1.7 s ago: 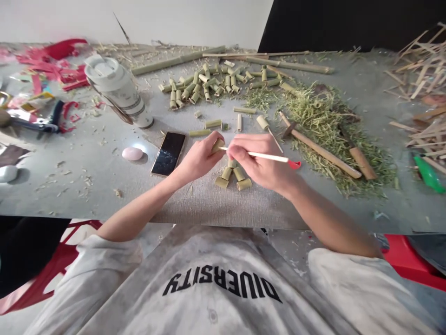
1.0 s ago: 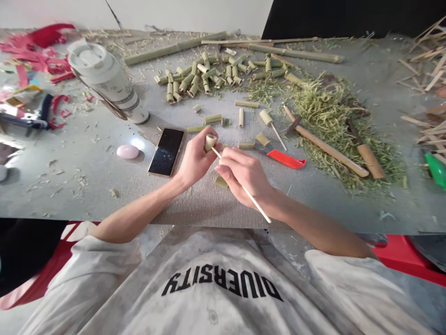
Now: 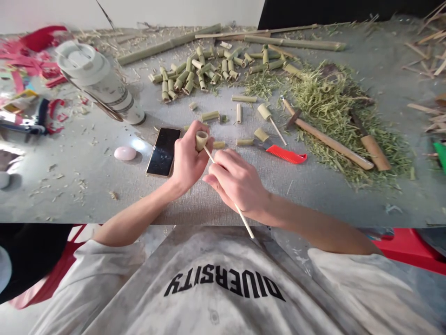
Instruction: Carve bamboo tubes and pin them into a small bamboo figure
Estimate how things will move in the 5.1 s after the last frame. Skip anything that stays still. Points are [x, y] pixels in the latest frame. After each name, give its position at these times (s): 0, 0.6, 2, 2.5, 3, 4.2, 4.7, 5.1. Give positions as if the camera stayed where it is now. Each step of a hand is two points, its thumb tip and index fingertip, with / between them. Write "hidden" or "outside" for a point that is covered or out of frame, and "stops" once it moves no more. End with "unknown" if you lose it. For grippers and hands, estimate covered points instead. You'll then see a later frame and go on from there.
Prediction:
green bamboo tube with a drilled hole: [201, 140] [205, 146] [204, 137] [188, 161] [226, 161] [231, 171] [217, 151] [199, 159]
long thin bamboo stick: [229, 192] [240, 200] [243, 193] [313, 152] [321, 117] [307, 107] [307, 107] [324, 115]
left hand: [213, 142]/[206, 144] [214, 148]/[206, 150] [218, 140]/[208, 142] [213, 183]/[199, 158] [234, 168]/[230, 158] [232, 177]/[232, 168] [224, 154]/[227, 147] [205, 162]/[203, 158]
right hand: [204, 178]/[215, 186] [209, 182]/[222, 189] [217, 175]/[229, 188] [287, 148]/[305, 158] [307, 102]/[315, 93] [241, 178]/[243, 168] [250, 141]/[251, 141] [321, 123]/[318, 119]

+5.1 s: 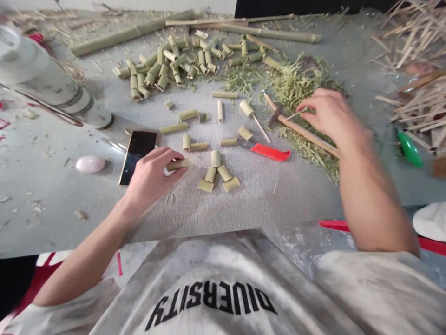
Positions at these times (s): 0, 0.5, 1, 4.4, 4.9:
green bamboo tube with a drilled hole: [178, 165] [182, 169] stops
long thin bamboo stick: [304, 110] [292, 114] [207, 118] hidden hidden
right hand: [301, 118]/[298, 114] [288, 118]/[295, 116] unknown

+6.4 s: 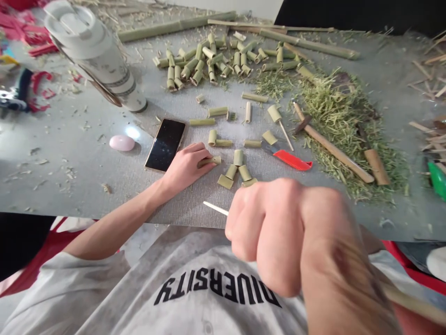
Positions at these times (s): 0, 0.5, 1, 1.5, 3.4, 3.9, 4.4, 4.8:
long thin bamboo stick: hidden hidden hidden [240, 121] [225, 133] [251, 114] [234, 130] [234, 133]

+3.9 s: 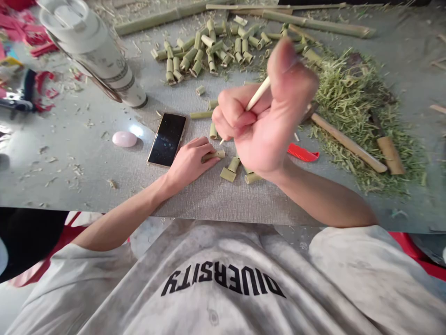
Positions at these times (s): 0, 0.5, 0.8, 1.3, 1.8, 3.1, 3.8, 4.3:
green bamboo tube with a drilled hole: [213, 155] [214, 157] [214, 156] [213, 156] [214, 158] [264, 220] [237, 135] [229, 135]
long thin bamboo stick: [252, 101] [233, 120] [234, 125] [225, 129] [329, 96] [362, 135] [369, 148] [369, 148]
left hand: [218, 155]/[214, 160] [217, 157]/[213, 160] [217, 157]/[213, 160] [215, 157]/[215, 158] [218, 159]/[216, 158] [283, 247]/[275, 210] [244, 146]/[237, 131] [236, 153]/[230, 127]

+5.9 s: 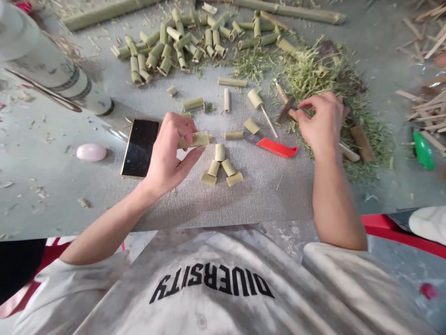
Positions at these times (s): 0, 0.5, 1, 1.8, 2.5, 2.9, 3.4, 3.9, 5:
green bamboo tube with a drilled hole: [194, 140] [186, 151] [188, 157] [187, 156] [186, 156] [183, 158] [180, 158] [187, 157] [186, 156]
short thin bamboo pin: [269, 121] [269, 118] [291, 113] [193, 135] [187, 144] [183, 144] [179, 144] [201, 97] hidden
left hand: [203, 148]/[190, 148] [187, 157]/[187, 152] [188, 160]/[190, 155] [190, 158]/[188, 156] [191, 157]/[185, 158] [189, 157]/[182, 162] [188, 158]/[184, 160] stops
right hand: [297, 111]/[297, 110] [277, 124]/[277, 128] [302, 128]/[293, 127] [186, 132]/[197, 148] [179, 141]/[196, 155] [173, 146]/[192, 158] [166, 151]/[189, 159] [179, 100]/[203, 132] unknown

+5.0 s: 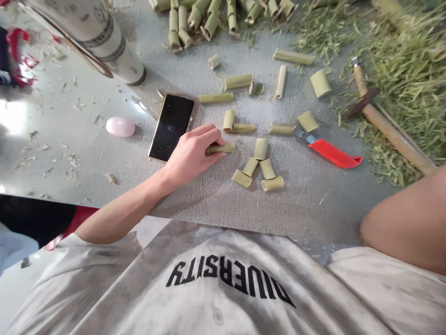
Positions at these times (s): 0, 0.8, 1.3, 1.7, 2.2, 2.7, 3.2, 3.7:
green bamboo tube with a drilled hole: [221, 148] [221, 147] [205, 148] [211, 149] [230, 149] [213, 148] [225, 147] [230, 148]
short thin bamboo pin: hidden hidden hidden [246, 132] [252, 139] [235, 140] [256, 131] [322, 117]
left hand: [224, 150]/[218, 150] [224, 151]/[218, 150] [220, 150]/[220, 148] [224, 150]/[221, 149] [224, 149]/[221, 151] [224, 149]/[218, 151] [226, 147]/[222, 151] [233, 153]/[232, 133]

